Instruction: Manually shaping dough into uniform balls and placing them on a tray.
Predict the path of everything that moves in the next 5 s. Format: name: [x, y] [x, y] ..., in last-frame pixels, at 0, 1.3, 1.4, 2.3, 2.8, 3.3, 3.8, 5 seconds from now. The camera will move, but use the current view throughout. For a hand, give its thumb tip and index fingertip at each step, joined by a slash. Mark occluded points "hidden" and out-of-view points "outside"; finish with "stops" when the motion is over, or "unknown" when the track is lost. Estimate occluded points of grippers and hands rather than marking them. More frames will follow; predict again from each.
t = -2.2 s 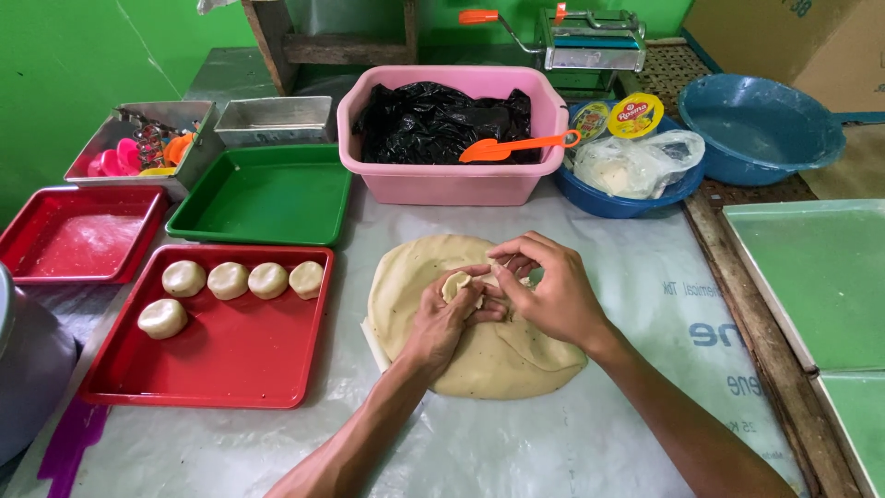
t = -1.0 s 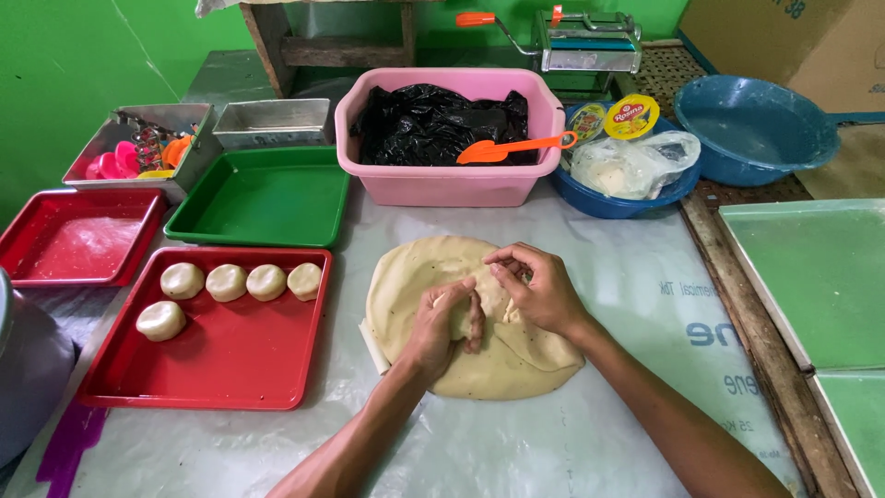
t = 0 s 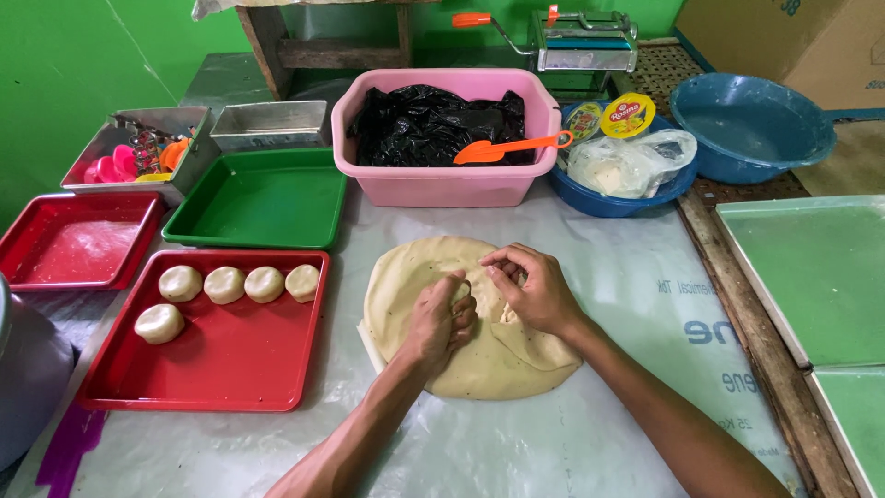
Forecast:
small piece of dough: [458, 293] [458, 298] [462, 300] [460, 305] [457, 315] [446, 305] [466, 306] [471, 299]
left hand: [460, 266]/[450, 307] [434, 264]/[471, 294] [451, 265]/[479, 291] [481, 290]/[484, 280] [467, 274]/[479, 308] [454, 270]/[448, 318] [433, 276]/[476, 256] [444, 277]/[488, 273]
right hand: [491, 270]/[483, 267] [491, 273]/[483, 269] [490, 271]/[483, 270] [490, 274]/[482, 272] [489, 273]/[481, 272] [495, 266]/[486, 260] [446, 323]/[442, 275] [469, 309]/[451, 287]

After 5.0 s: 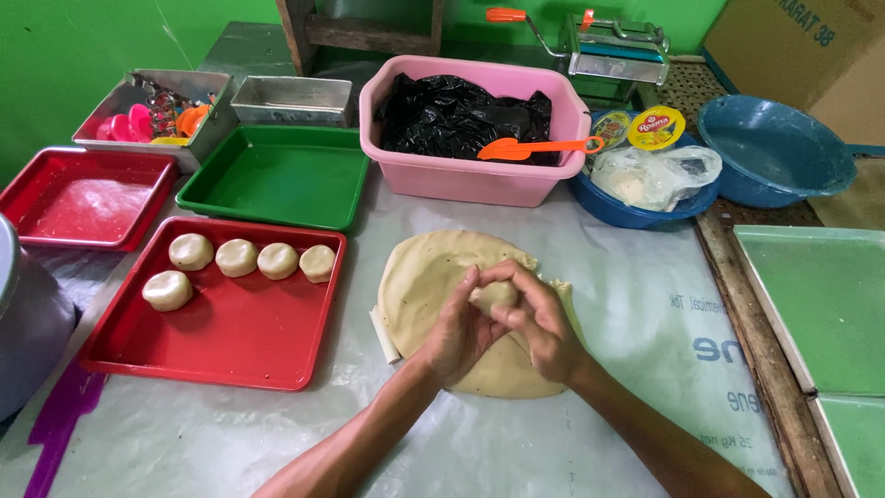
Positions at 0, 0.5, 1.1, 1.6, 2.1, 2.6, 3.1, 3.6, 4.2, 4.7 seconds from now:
small piece of dough: [495, 296] [476, 308] [452, 296] [457, 302] [493, 304] [471, 340] [462, 320] [519, 331] [497, 337] [459, 321]
left hand: [468, 271]/[510, 272] [510, 275]/[505, 291] [487, 267]/[489, 283] [458, 258]/[466, 309] [476, 250]/[501, 253] [419, 255]/[496, 249] [387, 245]/[461, 224] [492, 330]/[518, 273] [505, 328]/[518, 266] [419, 283]/[428, 216]
right hand: [497, 305]/[478, 282] [462, 340]/[462, 274] [460, 332]/[470, 260] [478, 311]/[468, 267] [468, 324]/[469, 255] [433, 341]/[427, 298] [454, 316]/[452, 258] [534, 279]/[527, 212] [502, 330]/[482, 237] [460, 332]/[456, 261]

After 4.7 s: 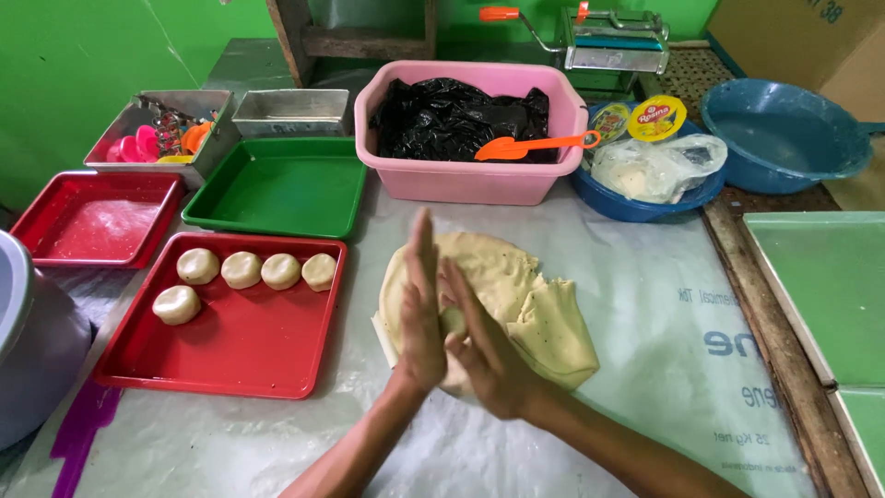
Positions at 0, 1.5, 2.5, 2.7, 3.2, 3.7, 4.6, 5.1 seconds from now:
small piece of dough: [454, 325] [443, 321] [489, 307] [536, 316] [488, 269] [487, 270] [491, 291] [494, 301]
left hand: [409, 289]/[419, 220] [416, 292]/[408, 220] [498, 323]/[483, 241] [553, 371]/[527, 275] [496, 272]/[466, 230] [496, 266]/[479, 239] [502, 290]/[481, 247] [497, 280]/[486, 248]
right hand: [453, 336]/[450, 264] [447, 344]/[438, 274] [508, 306]/[493, 212] [586, 238]/[546, 185] [502, 287]/[488, 227] [480, 290]/[485, 250] [476, 308]/[467, 277] [467, 318]/[469, 289]

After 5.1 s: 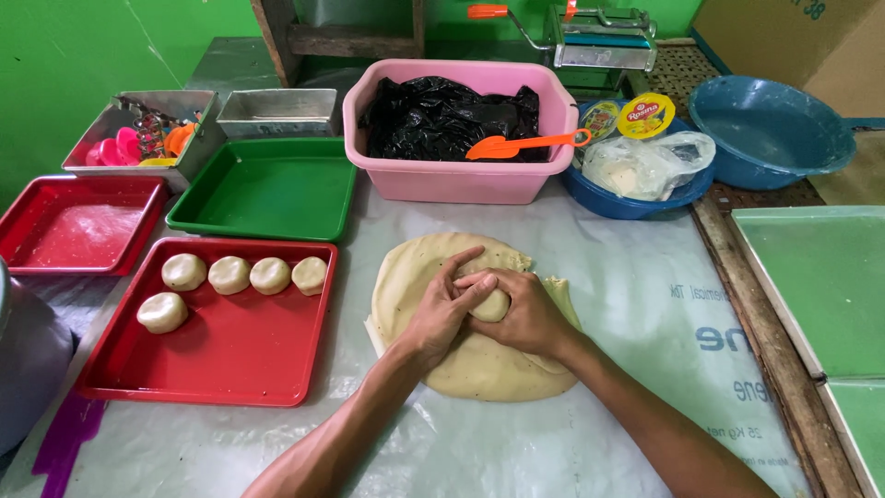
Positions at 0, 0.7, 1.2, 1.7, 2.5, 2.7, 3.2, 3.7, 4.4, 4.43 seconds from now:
small piece of dough: [488, 303] [493, 299] [499, 285] [476, 286] [464, 291] stops
left hand: [490, 282]/[479, 250] [505, 298]/[483, 247] [517, 310]/[499, 253] [517, 308]/[493, 259] [505, 315]/[484, 249] [503, 309]/[482, 249] [503, 311]/[482, 250] [506, 316]/[482, 248] [480, 290]/[472, 241] [472, 284]/[471, 241]
right hand: [461, 320]/[463, 292] [473, 313]/[469, 277] [475, 305]/[476, 271] [474, 289]/[462, 271] [463, 302]/[452, 282] [462, 304]/[452, 279] [471, 303]/[453, 280] [462, 305]/[449, 281] [459, 317]/[459, 264] [457, 319]/[457, 267]

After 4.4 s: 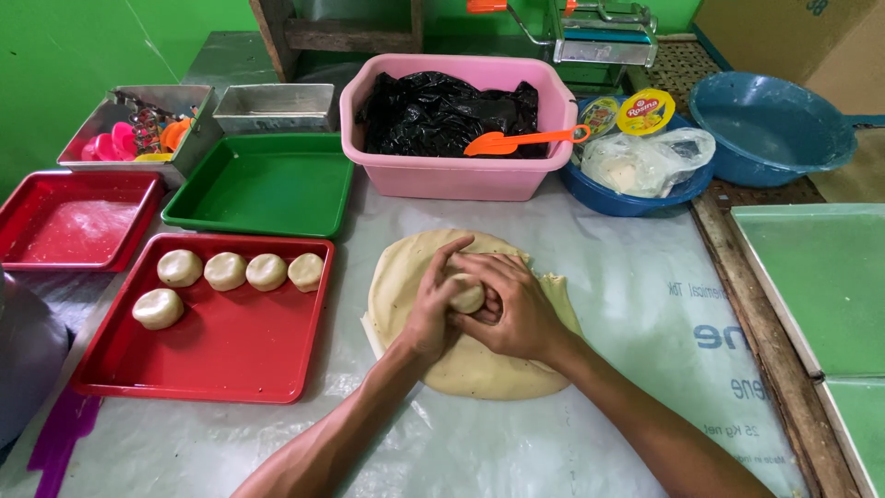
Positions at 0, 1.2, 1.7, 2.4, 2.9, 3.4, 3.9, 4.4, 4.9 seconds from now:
small piece of dough: [465, 292] [482, 287] [491, 296] [488, 291] [494, 288] [488, 283] [492, 288] stops
left hand: [469, 281]/[469, 238] [502, 299]/[476, 236] [482, 284]/[467, 245] [488, 284]/[472, 247] [504, 303]/[475, 242] [482, 273]/[469, 241] [501, 305]/[469, 240] [480, 279]/[471, 248] [484, 279]/[472, 246]
right hand: [455, 316]/[455, 263] [473, 304]/[465, 266] [460, 313]/[462, 281] [471, 306]/[463, 277] [474, 300]/[471, 281] [467, 299]/[466, 266] [468, 303]/[467, 282] [468, 305]/[471, 283] [464, 309]/[468, 282]

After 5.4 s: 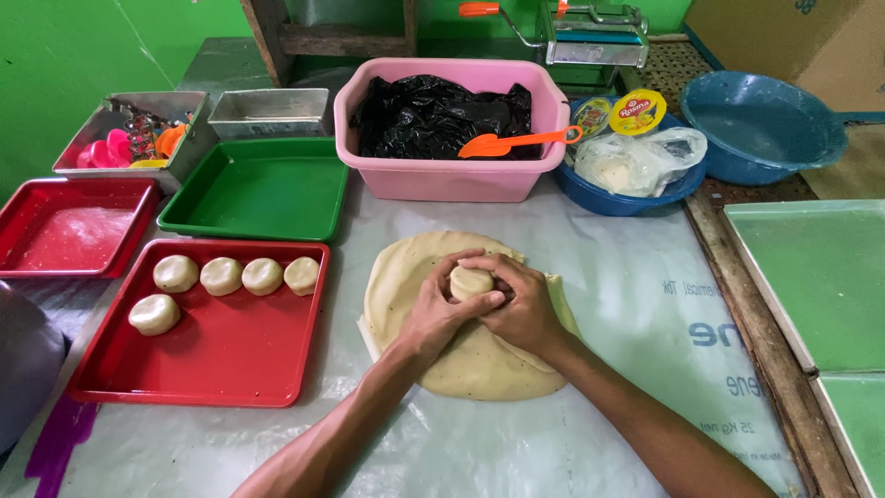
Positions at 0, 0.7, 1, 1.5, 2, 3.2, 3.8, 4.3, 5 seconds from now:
small piece of dough: [470, 282] [460, 287] [462, 291] [461, 295] [462, 290] [480, 296] [482, 297] [480, 300] [488, 260]
left hand: [506, 307]/[486, 253] [505, 300]/[482, 282] [509, 307]/[482, 290] [509, 307]/[485, 287] [510, 307]/[488, 282] [495, 298]/[467, 241] [499, 311]/[472, 239] [494, 295]/[472, 242] [420, 253]/[463, 247]
right hand: [469, 297]/[461, 265] [475, 290]/[451, 270] [472, 291]/[445, 280] [461, 297]/[443, 287] [481, 295]/[448, 270] [463, 305]/[455, 279] [462, 318]/[457, 291] [462, 319]/[454, 284] [490, 288]/[482, 237]

